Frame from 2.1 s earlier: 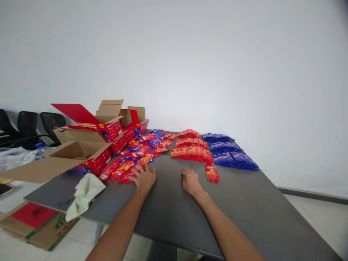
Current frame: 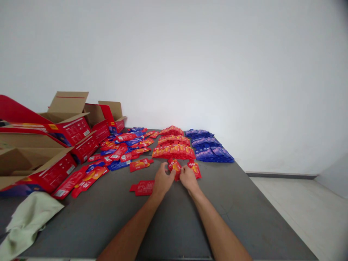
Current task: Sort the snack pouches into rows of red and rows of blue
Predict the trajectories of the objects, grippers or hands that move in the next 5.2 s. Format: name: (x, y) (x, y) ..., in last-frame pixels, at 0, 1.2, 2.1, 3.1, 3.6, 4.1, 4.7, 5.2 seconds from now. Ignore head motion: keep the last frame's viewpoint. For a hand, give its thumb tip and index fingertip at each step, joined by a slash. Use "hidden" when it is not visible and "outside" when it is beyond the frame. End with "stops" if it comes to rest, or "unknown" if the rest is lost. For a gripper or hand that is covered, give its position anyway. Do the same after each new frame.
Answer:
red snack pouch: (175, 168) (190, 171) stops
red snack pouch: (144, 188) (144, 188) (144, 188) (162, 180) (166, 170) (169, 169) (168, 166) (172, 171)
left hand: (172, 171)/(167, 164) (188, 175)/(189, 170) (181, 179)/(182, 171) (154, 172)/(157, 167) (155, 168)/(157, 164) (168, 172)/(167, 165) (169, 170)/(169, 171) (172, 183)/(172, 181)
right hand: (182, 168)/(179, 171) (194, 179)/(194, 170) (194, 181)/(193, 169) (162, 184)/(162, 175) (170, 177)/(168, 174) (176, 170)/(174, 172) (172, 171)/(172, 177) (175, 168)/(176, 176)

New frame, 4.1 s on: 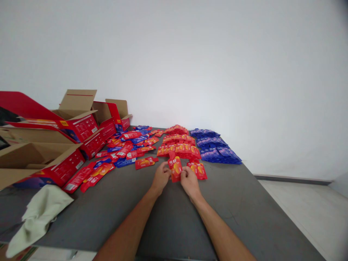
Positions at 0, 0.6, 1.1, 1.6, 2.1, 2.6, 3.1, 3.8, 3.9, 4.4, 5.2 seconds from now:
red snack pouch: (175, 168) (174, 165) (178, 170) (172, 179) (179, 172) (189, 171) (190, 170) (188, 168) stops
red snack pouch: (146, 162) (146, 162) (146, 162) (146, 162) (146, 162) (146, 162) (146, 162) (144, 163) (145, 163) (162, 172) (175, 166)
left hand: (173, 171)/(172, 164) (175, 169)/(174, 170) (178, 182)/(178, 181) (170, 165)/(169, 171) (180, 173)/(175, 167) (186, 170)/(186, 168) (192, 179)/(193, 170) (162, 167)/(160, 161) (160, 168)/(157, 163) (160, 169)/(158, 166) (175, 172)/(172, 168)
right hand: (182, 170)/(180, 172) (178, 171)/(178, 177) (182, 168)/(182, 175) (174, 174)/(177, 181) (192, 168)/(190, 166) (197, 181)/(194, 168) (198, 180)/(194, 168) (179, 178)/(173, 172) (176, 179)/(170, 174) (175, 180)/(171, 179) (176, 171)/(176, 172)

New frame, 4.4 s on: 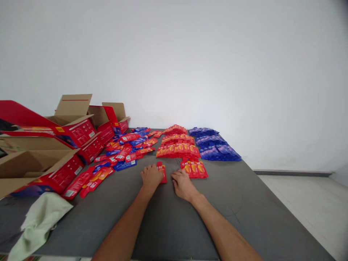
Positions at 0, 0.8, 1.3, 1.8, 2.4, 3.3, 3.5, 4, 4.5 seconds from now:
red snack pouch: (162, 173) (174, 166) (176, 168) (179, 169) (180, 169) stops
left hand: (160, 170)/(157, 167) (174, 173)/(171, 168) (173, 176)/(171, 168) (176, 173)/(178, 168) (175, 174)/(179, 170) (171, 174)/(177, 167) (161, 172)/(167, 166) (137, 159)/(139, 152) (138, 158)/(137, 151)
right hand: (174, 181)/(170, 180) (175, 172)/(176, 172) (190, 173)/(191, 164) (190, 179)/(190, 167) (190, 178)/(190, 166) (180, 173)/(178, 166) (168, 171)/(164, 165) (145, 156)/(142, 149) (144, 153)/(140, 151)

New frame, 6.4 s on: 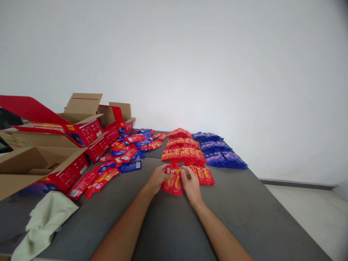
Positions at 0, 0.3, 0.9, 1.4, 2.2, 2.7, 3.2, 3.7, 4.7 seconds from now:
red snack pouch: (177, 182) (178, 190) (179, 192) (180, 174) (183, 174) stops
red snack pouch: (169, 180) (169, 185) (170, 189) (169, 183) (174, 181) (173, 175) (174, 175) stops
left hand: (175, 176)/(174, 168) (176, 182)/(177, 176) (178, 185)/(179, 179) (177, 179)/(174, 173) (176, 175)/(176, 175) (171, 170)/(171, 166) (173, 177)/(177, 172) (176, 183)/(179, 171) (178, 181)/(180, 170)
right hand: (182, 171)/(180, 167) (182, 174)/(179, 171) (183, 172)/(181, 171) (198, 169)/(195, 165) (183, 184)/(184, 172) (183, 185)/(184, 172) (184, 185)/(184, 172) (185, 185)/(184, 173) (183, 178)/(181, 170)

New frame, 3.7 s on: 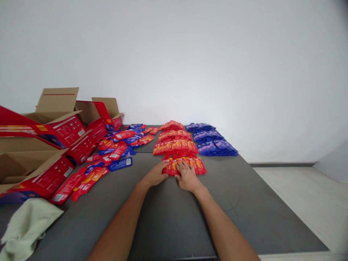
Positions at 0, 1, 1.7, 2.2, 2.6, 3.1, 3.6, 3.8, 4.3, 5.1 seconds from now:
red snack pouch: (90, 183) (90, 183) (90, 183) (77, 191) (95, 188) (105, 193) (120, 196) (129, 201) (124, 206) (124, 206)
red snack pouch: (69, 186) (69, 186) (69, 186) (64, 192) (87, 185) hidden hidden hidden (127, 193) (127, 193)
blue snack pouch: (94, 167) (94, 167) (94, 167) (85, 173) (77, 179) (79, 179) (99, 180) (109, 181) stops
left hand: (167, 176)/(170, 164) (169, 174)/(171, 163) (108, 176)/(112, 165) (91, 179)/(86, 172) (106, 183)/(108, 175) (104, 179)/(105, 175) (121, 181)/(123, 177) (128, 179)/(131, 177) (106, 164)/(105, 158) (96, 169)/(94, 160)
right hand: (176, 176)/(176, 165) (174, 170)/(172, 163) (112, 176)/(108, 171) (95, 189)/(91, 175) (110, 193)/(106, 183) (110, 183)/(106, 175) (126, 182)/(125, 182) (133, 180)/(134, 181) (117, 165)/(113, 157) (108, 159)/(103, 155)

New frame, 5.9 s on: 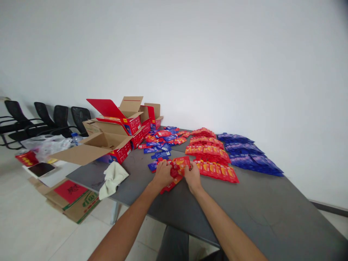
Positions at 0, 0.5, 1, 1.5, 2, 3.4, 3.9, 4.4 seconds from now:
red snack pouch: (183, 164) (201, 162) (208, 162) (212, 163) (210, 165) (202, 165) (198, 164) (199, 165)
red snack pouch: (175, 168) (190, 161) (194, 159) (197, 165) (198, 166) (192, 163) stops
left hand: (172, 174)/(173, 170) (190, 163)/(185, 152) (193, 160)/(187, 149) (193, 164)/(193, 159) (196, 162)/(197, 161) (187, 160)/(188, 156) (186, 161)/(188, 159) (189, 165)/(192, 162)
right hand: (186, 164)/(186, 163) (198, 166)/(200, 161) (213, 161)/(210, 162) (218, 163)/(219, 160) (216, 164)/(215, 161) (205, 167)/(203, 161) (195, 172)/(195, 165) (196, 172)/(195, 165)

